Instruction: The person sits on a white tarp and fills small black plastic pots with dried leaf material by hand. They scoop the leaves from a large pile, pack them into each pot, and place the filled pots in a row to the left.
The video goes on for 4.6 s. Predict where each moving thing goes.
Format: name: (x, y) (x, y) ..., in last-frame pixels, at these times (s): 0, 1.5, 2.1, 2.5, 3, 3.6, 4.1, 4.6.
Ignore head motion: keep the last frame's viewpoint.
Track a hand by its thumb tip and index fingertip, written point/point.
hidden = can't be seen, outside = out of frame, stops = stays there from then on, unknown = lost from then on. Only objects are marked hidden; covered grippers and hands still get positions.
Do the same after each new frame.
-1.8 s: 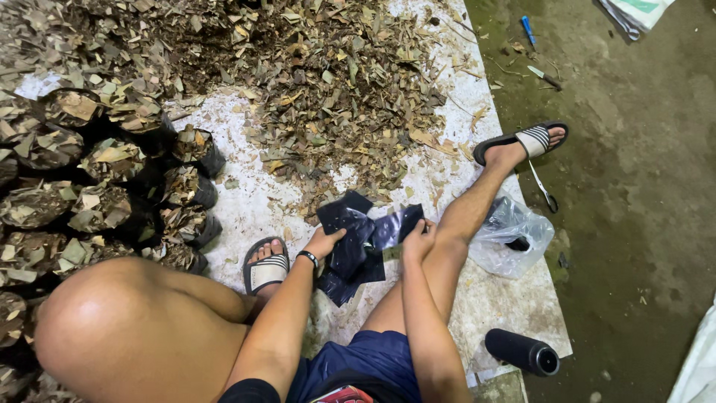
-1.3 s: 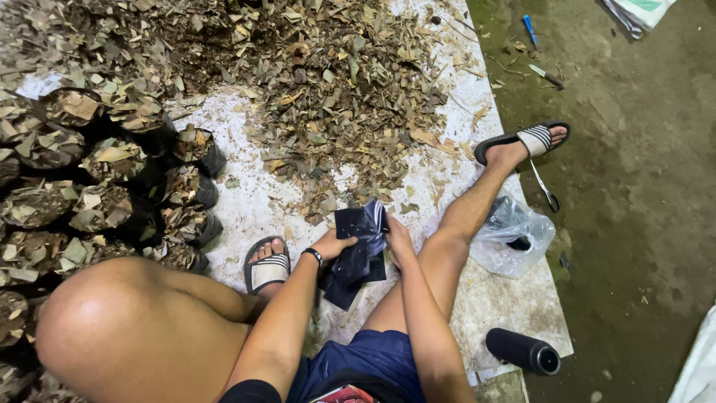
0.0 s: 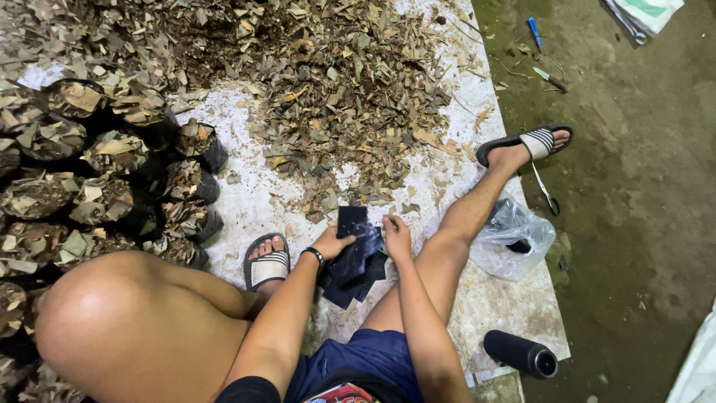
black plastic pot bag: (354, 224) (358, 230) (383, 232) (355, 229) (364, 228) (352, 231) (362, 225) (351, 219)
left hand: (354, 239)/(353, 237) (351, 234)/(347, 224) (330, 217)/(326, 209) (344, 234)/(343, 221) (331, 222)/(330, 216) (343, 220)/(346, 217) (340, 209)/(335, 201) (345, 228)/(341, 228)
right hand: (383, 221)/(383, 220) (366, 226)/(372, 225) (399, 221)/(398, 217) (369, 227)/(364, 225) (389, 218)/(386, 218) (370, 224)/(362, 231) (369, 226)/(373, 221) (362, 226)/(376, 215)

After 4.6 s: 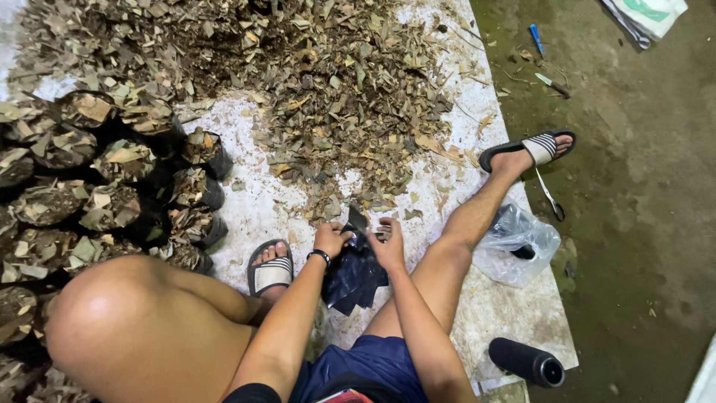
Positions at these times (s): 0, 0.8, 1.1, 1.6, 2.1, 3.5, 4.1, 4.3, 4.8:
heap of dried leaves: (356, 125) (356, 125) (356, 125) (396, 170) (377, 195) (400, 232) (399, 210) (385, 172) (359, 123)
left hand: (350, 234)/(346, 234) (329, 165)/(312, 153) (277, 133)/(262, 112) (304, 137)/(270, 123) (315, 151)/(273, 127) (341, 172)/(314, 142) (384, 210)/(384, 182) (383, 211)/(392, 180) (333, 190)/(328, 177)
right hand: (367, 232)/(380, 221) (383, 211)/(397, 201) (436, 182)/(461, 176) (503, 95)/(533, 81) (391, 88)/(398, 60) (465, 95)/(479, 75) (407, 199)/(405, 174) (400, 193)/(400, 169) (365, 224)/(373, 222)

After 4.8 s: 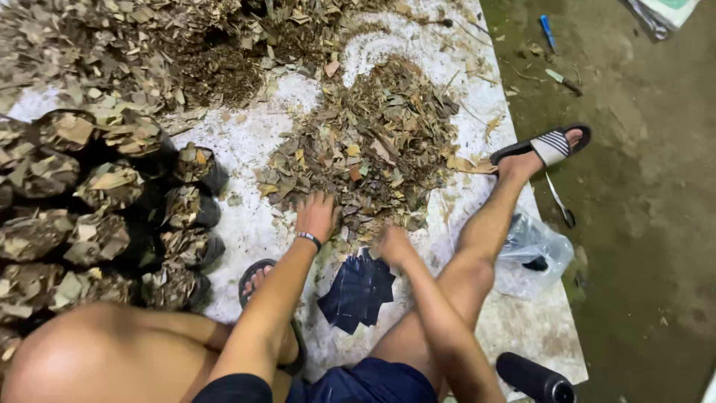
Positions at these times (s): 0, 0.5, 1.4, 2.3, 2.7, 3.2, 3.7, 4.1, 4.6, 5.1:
black plastic pot bag: hidden (353, 262) (368, 231) (372, 250) (366, 250) (362, 250) (368, 239) (364, 241) (365, 245) (371, 239)
left hand: (338, 211)/(332, 197) (348, 266)/(344, 247) (349, 245)/(348, 243) (367, 254)/(357, 248) (351, 246)/(354, 240) (339, 248)/(341, 240) (354, 246)/(357, 232) (337, 238)/(342, 230) (339, 243)/(340, 236) (351, 242)/(356, 227)
right hand: (370, 244)/(378, 242) (353, 272)/(361, 258) (396, 228)/(407, 221) (385, 244)/(387, 244) (376, 255)/(380, 250) (379, 257)/(387, 252) (371, 246)/(386, 236) (383, 247)/(390, 243) (358, 260)/(353, 250) (361, 256)/(366, 248)

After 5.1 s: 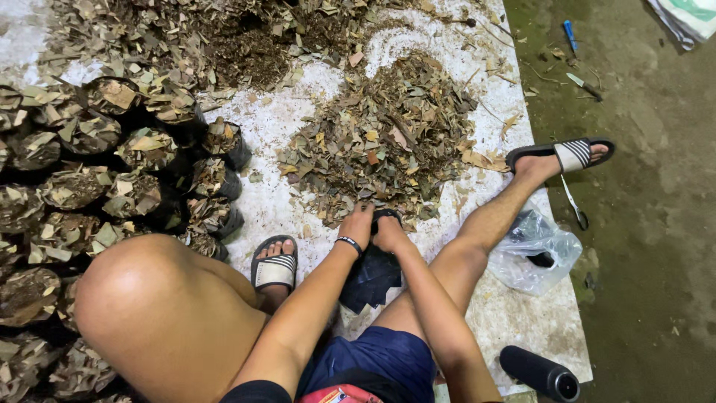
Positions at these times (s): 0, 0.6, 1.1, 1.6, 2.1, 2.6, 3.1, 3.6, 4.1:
black plastic pot bag: (385, 219) (387, 215) (383, 228) (393, 224) (391, 229) (393, 229) (392, 240) (395, 252) (388, 210)
left hand: (365, 221)/(370, 206) (368, 218)/(373, 202) (369, 217)/(375, 207) (374, 226)/(376, 213) (377, 216)/(379, 213) (376, 223)/(380, 209) (383, 227)/(392, 215) (394, 246)/(397, 245) (380, 206)/(381, 203)
right hand: (373, 235)/(379, 227) (376, 231)/(376, 221) (382, 243)/(381, 243) (378, 238)/(379, 238) (376, 240)/(374, 236) (377, 246)/(375, 243) (372, 253)/(371, 250) (390, 251)/(384, 245) (379, 224)/(375, 219)

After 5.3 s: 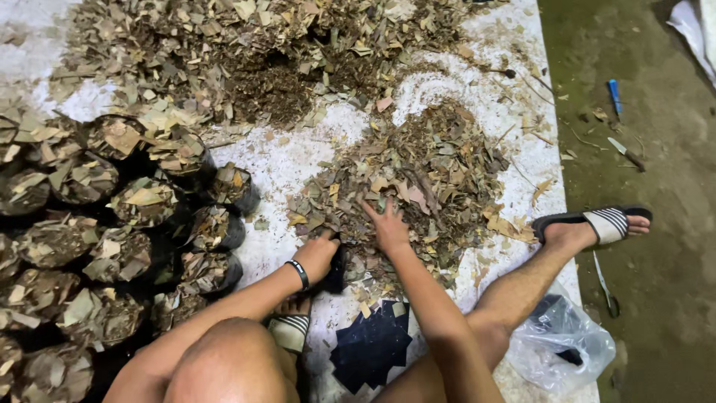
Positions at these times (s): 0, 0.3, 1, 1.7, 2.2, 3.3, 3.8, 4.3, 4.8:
black plastic pot bag: (333, 266) (337, 266) (334, 262) (353, 262) (350, 269) (355, 270) (352, 270) (351, 275) (353, 279)
left hand: (323, 256)/(333, 248) (323, 259)/(337, 242) (324, 252)/(334, 250) (338, 256)/(341, 243) (345, 253)/(350, 238) (342, 267)/(353, 241) (337, 269)/(355, 246) (343, 277)/(354, 250) (340, 278)/(354, 255)
right hand: (383, 230)/(362, 199) (389, 222)/(371, 206) (386, 221)/(402, 197) (386, 233)/(391, 222) (353, 268)/(363, 238) (359, 269)/(358, 261) (361, 270)/(351, 259) (354, 282)/(349, 271) (351, 278)/(351, 271)

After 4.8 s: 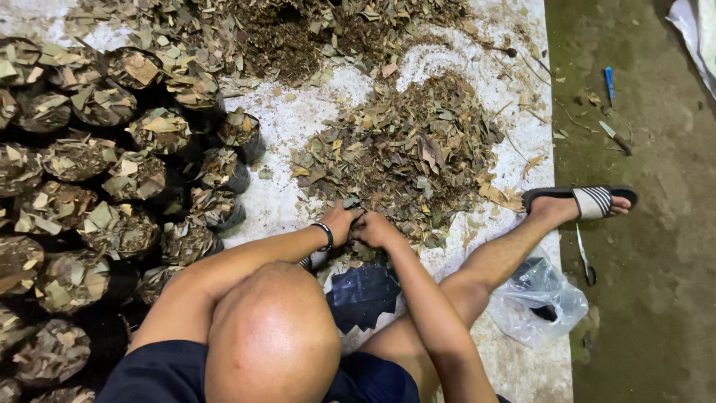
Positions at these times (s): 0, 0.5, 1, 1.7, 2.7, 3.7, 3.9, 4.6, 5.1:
black plastic pot bag: (358, 234) (352, 238) (353, 235) (343, 237) (345, 240) (344, 232) (345, 230) (345, 231) (353, 233)
left hand: (346, 232)/(361, 211) (338, 232)/(360, 212) (338, 233)/(355, 211) (337, 231)/(351, 206) (337, 240)/(353, 208) (324, 264)/(322, 254) (337, 247)/(322, 239) (338, 232)/(330, 221) (335, 221)/(342, 206)

